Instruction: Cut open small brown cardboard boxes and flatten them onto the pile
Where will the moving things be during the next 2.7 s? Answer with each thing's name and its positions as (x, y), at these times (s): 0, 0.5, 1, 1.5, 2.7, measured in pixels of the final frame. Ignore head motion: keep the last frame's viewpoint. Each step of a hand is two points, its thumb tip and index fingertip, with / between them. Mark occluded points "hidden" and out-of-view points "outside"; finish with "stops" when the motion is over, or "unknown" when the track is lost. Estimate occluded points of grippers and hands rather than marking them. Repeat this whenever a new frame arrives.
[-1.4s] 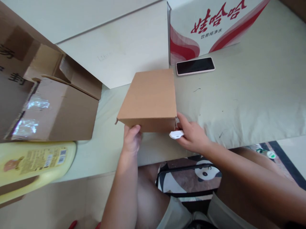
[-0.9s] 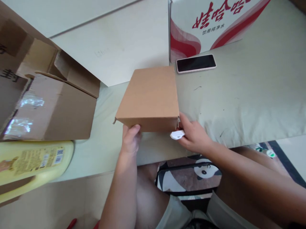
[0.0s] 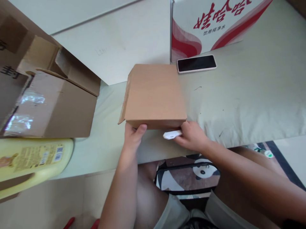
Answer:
small brown cardboard box: (154, 97) (146, 98) (147, 102) (154, 101) (154, 104)
white box cutter: (172, 135) (179, 131) (179, 136) (184, 140) (185, 138)
left hand: (140, 126)/(136, 110) (121, 119)/(131, 108) (129, 131)/(131, 112) (126, 127)/(134, 111) (120, 126)/(128, 111)
right hand: (174, 134)/(172, 118) (171, 131)/(172, 116) (171, 139)/(171, 115) (174, 142)/(178, 123) (179, 129)/(174, 117)

